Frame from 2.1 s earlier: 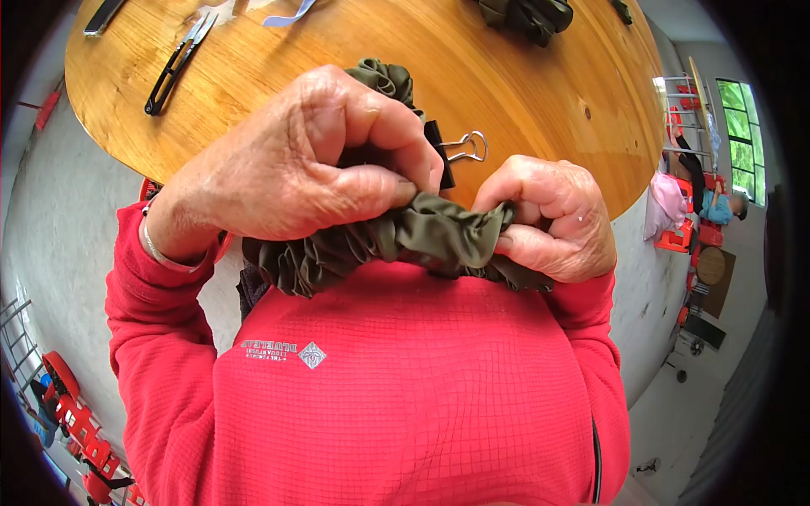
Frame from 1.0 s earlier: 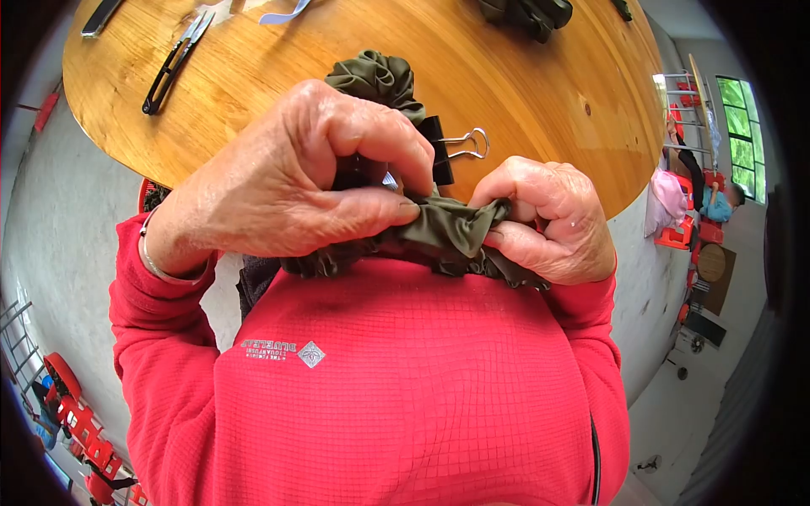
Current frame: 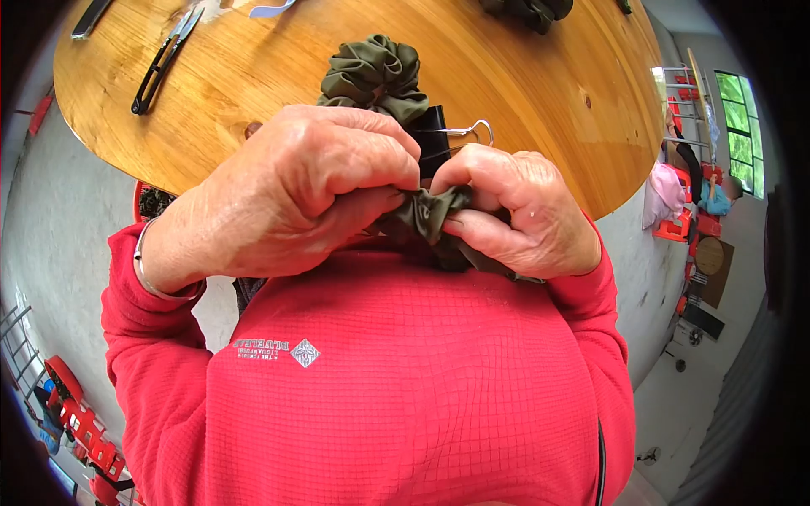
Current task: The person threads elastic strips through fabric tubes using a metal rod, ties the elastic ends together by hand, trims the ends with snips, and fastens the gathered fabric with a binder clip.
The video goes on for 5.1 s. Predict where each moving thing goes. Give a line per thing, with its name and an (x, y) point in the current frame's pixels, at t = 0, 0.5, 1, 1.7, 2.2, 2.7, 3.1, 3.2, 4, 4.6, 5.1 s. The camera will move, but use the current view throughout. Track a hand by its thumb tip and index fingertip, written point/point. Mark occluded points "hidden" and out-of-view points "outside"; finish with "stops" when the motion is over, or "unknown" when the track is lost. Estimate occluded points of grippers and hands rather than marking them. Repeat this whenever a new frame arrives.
olive green fabric tube: (428, 215) (430, 221) (421, 240) (432, 224) (409, 210) (408, 209) (411, 212) (409, 221) (432, 206) (467, 222) (464, 194)
long thin metal rod: hidden hidden hidden hidden hidden hidden hidden hidden hidden (432, 96) (439, 25)
left hand: (387, 200)/(409, 189) (361, 196)/(367, 185) (370, 232)/(371, 209) (388, 214)/(408, 169) (351, 210)/(363, 172) (353, 182)/(386, 168) (375, 191)/(382, 173) (378, 192)/(384, 177) (413, 116)/(429, 122) outside/(405, 27) outside/(448, 21)
right hand: (455, 220)/(449, 196) (496, 228)/(485, 194) (457, 224)/(455, 210) (462, 214)/(449, 179) (462, 207)/(462, 180) (461, 206)/(464, 183) (460, 210)/(462, 187) (455, 219)/(456, 193) (472, 179)/(466, 172) (537, 223)/(503, 247) (496, 166)/(471, 183)

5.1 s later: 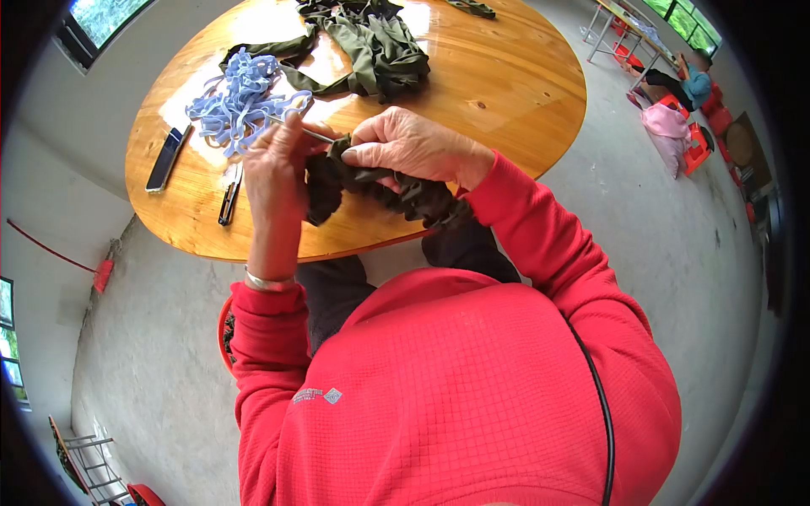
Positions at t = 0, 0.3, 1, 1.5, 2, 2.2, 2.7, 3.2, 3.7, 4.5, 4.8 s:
olive green fabric tube: (348, 175) (331, 173) (302, 165) (307, 138) (325, 132) (328, 126) (328, 172) (311, 164) (324, 181) (292, 185) (326, 195)
long thin metal rod: (310, 133) (263, 133) (233, 114) (234, 82) (249, 82) (252, 72) (249, 121) (241, 96) (217, 101) (205, 115) (249, 101)
light blue elastic strip: hidden hidden hidden hidden hidden hidden (329, 143) (325, 142) (321, 141) (289, 140) (332, 158)
left hand: (289, 114)/(314, 130) (227, 119)/(253, 120) (222, 96)/(225, 108) (241, 69)/(253, 74) (248, 68)/(264, 70) (250, 57)/(268, 61) (213, 92)/(215, 96) (219, 69)/(246, 68) (225, 90)/(239, 94) (211, 106)/(220, 106) (251, 94)/(269, 96)
right hand: (345, 157)/(353, 172) (359, 177)/(355, 182) (349, 199)/(351, 184) (321, 151)/(324, 159) (328, 152)/(344, 153) (321, 136)/(334, 147) (357, 199)/(366, 201) (323, 171)/(331, 185) (354, 184)/(360, 195) (364, 163)/(362, 150) (339, 162)/(317, 138)

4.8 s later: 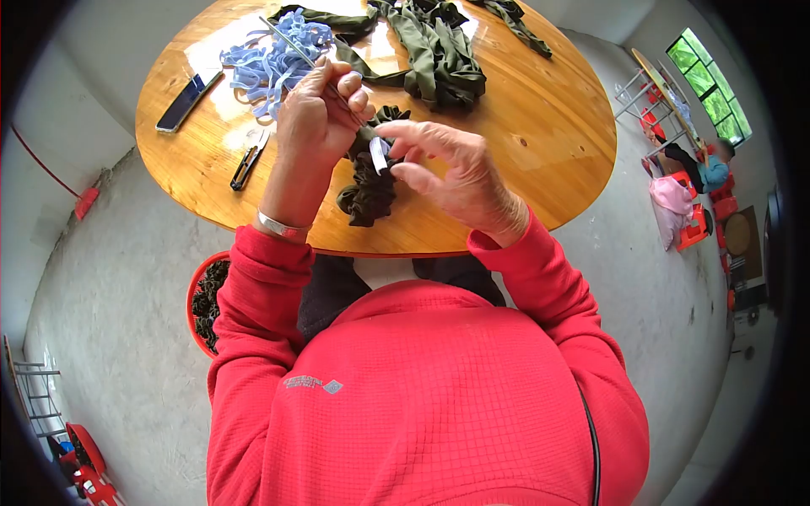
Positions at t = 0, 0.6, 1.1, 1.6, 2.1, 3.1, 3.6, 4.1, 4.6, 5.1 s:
olive green fabric tube: (367, 192) (375, 195) (397, 202) (413, 230) (381, 240) (380, 176) (364, 203) (362, 195) (396, 202) (386, 192)
long thin metal rod: (314, 66) (373, 94) (436, 86) (460, 106) (471, 130) (507, 121) (475, 146) (530, 145) (530, 151) (522, 127)
light blue elastic strip: (378, 154) (375, 195) (350, 160) (378, 223) (424, 254) (439, 223) (413, 270) (410, 247) (413, 240) (428, 246)
left hand: (317, 59)/(340, 68) (374, 50)/(408, 70) (397, 176)/(395, 148) (399, 195)/(409, 189) (401, 215)/(404, 207) (412, 213)/(434, 191) (370, 248)/(380, 240) (360, 228)/(356, 219) (381, 216)/(382, 213) (419, 230)/(410, 237)
right hand: (400, 165)/(387, 134) (377, 147)/(364, 142) (406, 115)/(394, 128) (458, 112)/(426, 147) (473, 126)/(453, 185) (498, 122)/(460, 177) (459, 164)/(455, 220) (530, 162)/(515, 216) (524, 158)/(507, 211) (507, 130)/(482, 189)

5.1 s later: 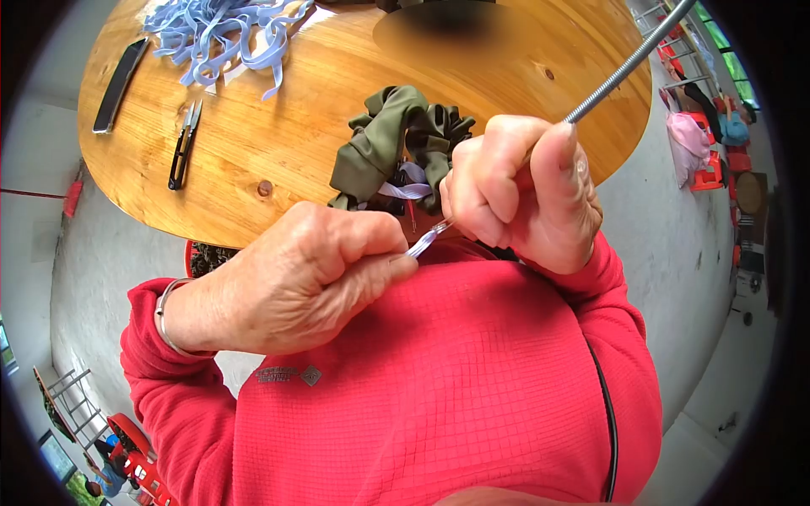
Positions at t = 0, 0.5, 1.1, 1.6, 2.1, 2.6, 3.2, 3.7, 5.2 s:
olive green fabric tube: (344, 202) (398, 206) (304, 174) (236, 190) (275, 217) (302, 223) (330, 230) (325, 244) (334, 227)
olive green fabric tube: (377, 142) (377, 142) (301, 78) (257, 95) (330, 150) (334, 135) (368, 167) (382, 183) (413, 120)
gathered olive green scrunchie: (443, 137) (443, 137) (397, 124) (333, 118) hidden hidden hidden hidden hidden
black binder clip: (390, 205) (377, 181) (361, 153) (306, 161) stops
long thin metal rod: (592, 101) (504, 90) (599, 99) (469, 82) (444, 66) stops
light blue elastic strip: (421, 244) (416, 235) (320, 104) (189, 130) (245, 115) (295, 112) (307, 164) (332, 187) (373, 168)
left hand: (401, 268)/(389, 272) (389, 249)/(362, 277) (248, 117)/(248, 165) (180, 144)/(204, 144) (221, 130)/(254, 152) (303, 128)/(298, 132) (338, 197)/(336, 184) (350, 212)/(348, 213) (330, 205)/(352, 197)
right hand: (577, 117)/(509, 209) (504, 106)/(476, 211) (606, 126)/(589, 187) (521, 122)/(544, 134) (334, 163)/(304, 127) (316, 152)/(315, 128) (360, 172)/(336, 168) (390, 193)/(370, 188) (417, 147)/(394, 136)

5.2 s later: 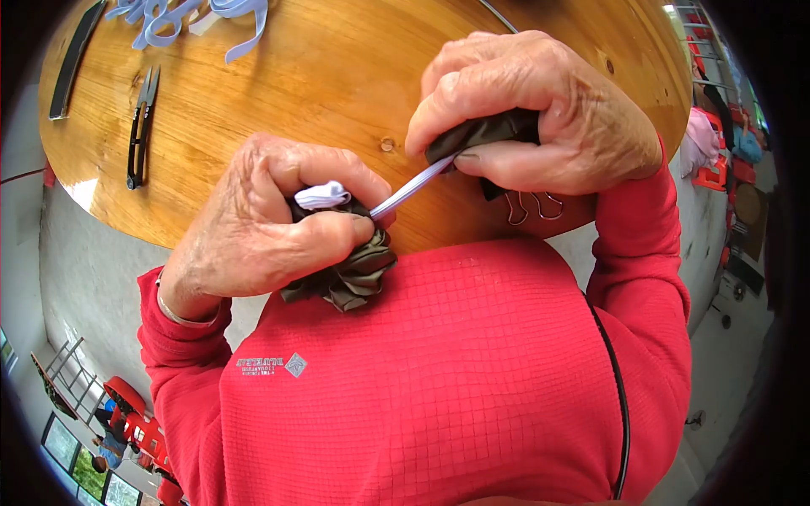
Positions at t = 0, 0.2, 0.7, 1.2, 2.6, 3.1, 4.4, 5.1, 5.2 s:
olive green fabric tube: (348, 268) (348, 263) (363, 247) (386, 265) (330, 254) (349, 260) (388, 258) (374, 276) (362, 281)
olive green fabric tube: (481, 133) hidden hidden hidden (496, 169) hidden (473, 178) (465, 159) (468, 155)
light blue elastic strip: (408, 190) (394, 193) (362, 163) (343, 179) (391, 222) (395, 235) (419, 215) (429, 194) (425, 195)
left hand: (342, 237)/(372, 221) (363, 214)/(376, 211) (380, 303)/(376, 183) (395, 307)/(408, 222) (338, 291)/(341, 240) (359, 309)/(368, 233) (364, 198)/(376, 186) (414, 216)/(402, 219) (400, 212)/(391, 223)
right hand: (474, 165)/(446, 148) (440, 157)/(409, 147) (442, 218)/(432, 202) (454, 230)/(469, 228) (440, 212)/(441, 187) (421, 234)/(400, 216) (492, 217)/(449, 160) (475, 196)/(452, 158) (479, 190)/(457, 152)

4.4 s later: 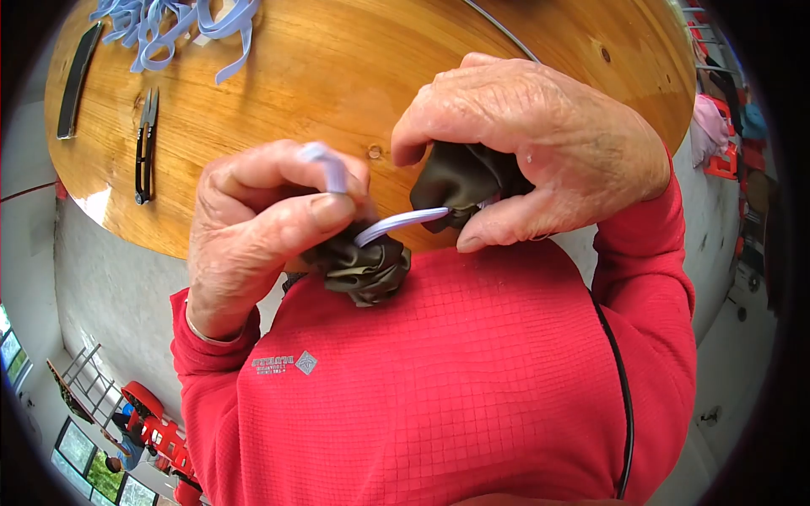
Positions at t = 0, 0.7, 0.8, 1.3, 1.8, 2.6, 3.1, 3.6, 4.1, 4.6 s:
olive green fabric tube: (363, 266) (358, 281) (347, 287) (299, 308) (319, 284) (361, 244) (352, 267) (395, 296) (435, 297) (436, 295)
olive green fabric tube: (462, 180) (454, 161) (457, 157) (496, 136) (426, 113) (417, 104) (419, 98) (419, 90) stops
light blue elastic strip: (392, 223) (410, 200) (406, 201) (390, 204) (375, 162) (384, 184) (380, 189) (406, 200) (412, 230) (425, 224)
left hand: (338, 209)/(350, 197) (395, 222)/(384, 226) (381, 219)/(374, 230) (324, 246)/(320, 256) (339, 204)/(336, 219) (249, 205)/(330, 183) (368, 166)/(382, 196) (406, 207)/(414, 239) (409, 230)/(430, 224) (426, 257)/(439, 242)
right hand: (478, 220)/(426, 165) (459, 199)/(430, 163) (463, 193)/(435, 156) (504, 167)/(476, 123) (452, 117)/(395, 95) (430, 140)/(432, 136) (433, 149)/(437, 140) (454, 195)/(456, 175) (463, 257)/(467, 245) (472, 237)/(469, 227)

